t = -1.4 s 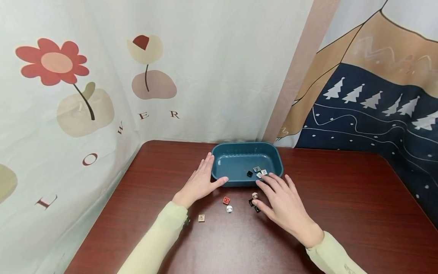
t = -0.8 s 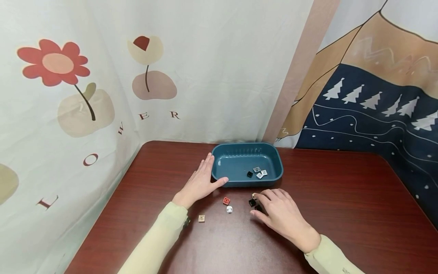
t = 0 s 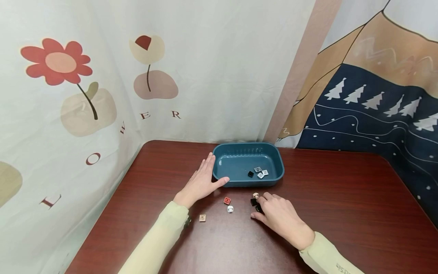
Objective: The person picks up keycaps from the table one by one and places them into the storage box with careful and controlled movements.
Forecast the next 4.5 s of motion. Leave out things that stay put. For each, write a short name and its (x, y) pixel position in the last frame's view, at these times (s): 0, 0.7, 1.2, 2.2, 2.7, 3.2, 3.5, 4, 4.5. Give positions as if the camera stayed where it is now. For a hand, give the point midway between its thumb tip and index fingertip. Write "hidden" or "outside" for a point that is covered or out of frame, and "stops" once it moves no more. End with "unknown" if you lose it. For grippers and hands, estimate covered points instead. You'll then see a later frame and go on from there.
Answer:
black keycap: (259, 209) (258, 208) (260, 209) (271, 200) (271, 190) (267, 177) (266, 171) (268, 163) (268, 159)
right hand: (249, 208) (252, 211) (254, 210) (263, 203) (263, 191) (259, 179) (257, 173) (260, 163) (260, 158)

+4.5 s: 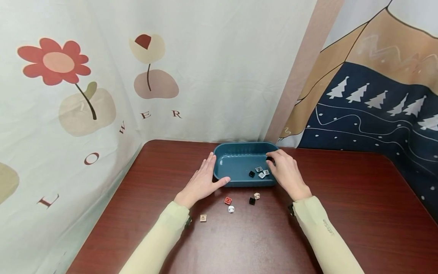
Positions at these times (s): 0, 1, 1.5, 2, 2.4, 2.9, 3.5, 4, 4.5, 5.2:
black keycap: (269, 159) hidden hidden (266, 168) stops
right hand: (261, 158) (258, 159) (254, 168) (246, 186) (240, 197) (237, 207) (243, 210) (246, 212) (247, 208) (260, 183)

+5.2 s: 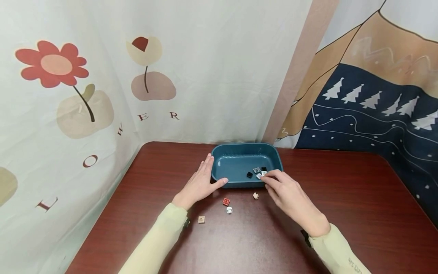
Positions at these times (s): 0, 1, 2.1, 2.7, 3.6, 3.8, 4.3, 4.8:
right hand: (258, 183) (250, 167) (246, 167) (243, 180) (235, 209) (240, 207) (247, 204) (253, 204)

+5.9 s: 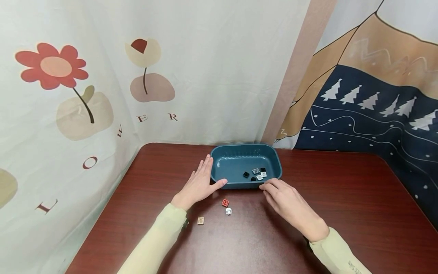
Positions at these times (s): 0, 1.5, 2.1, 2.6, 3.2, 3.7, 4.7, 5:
right hand: (257, 192) (261, 167) (261, 171) (260, 169) (264, 170) (266, 173) unknown

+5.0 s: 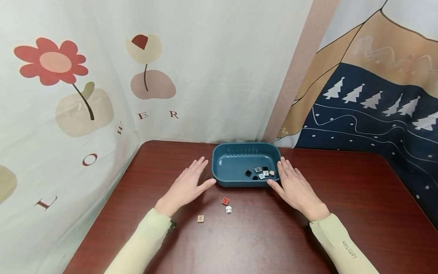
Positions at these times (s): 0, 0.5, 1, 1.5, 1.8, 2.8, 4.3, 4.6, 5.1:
beige keycap: (201, 218) (201, 218) (201, 218) (201, 218) (200, 220) (204, 213) (229, 170) (232, 168) (236, 169)
left hand: (205, 171) (203, 189) (203, 218) (200, 226) (197, 224) (199, 216) (226, 172) (230, 170) (233, 170)

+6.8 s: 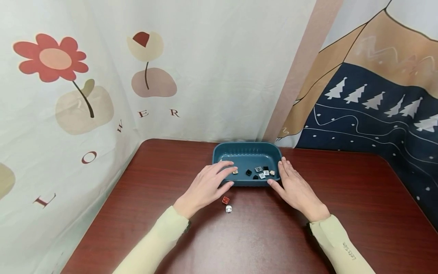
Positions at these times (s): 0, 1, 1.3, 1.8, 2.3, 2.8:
left hand: (229, 177) (222, 203) (223, 207) (225, 206) (219, 208) (213, 208)

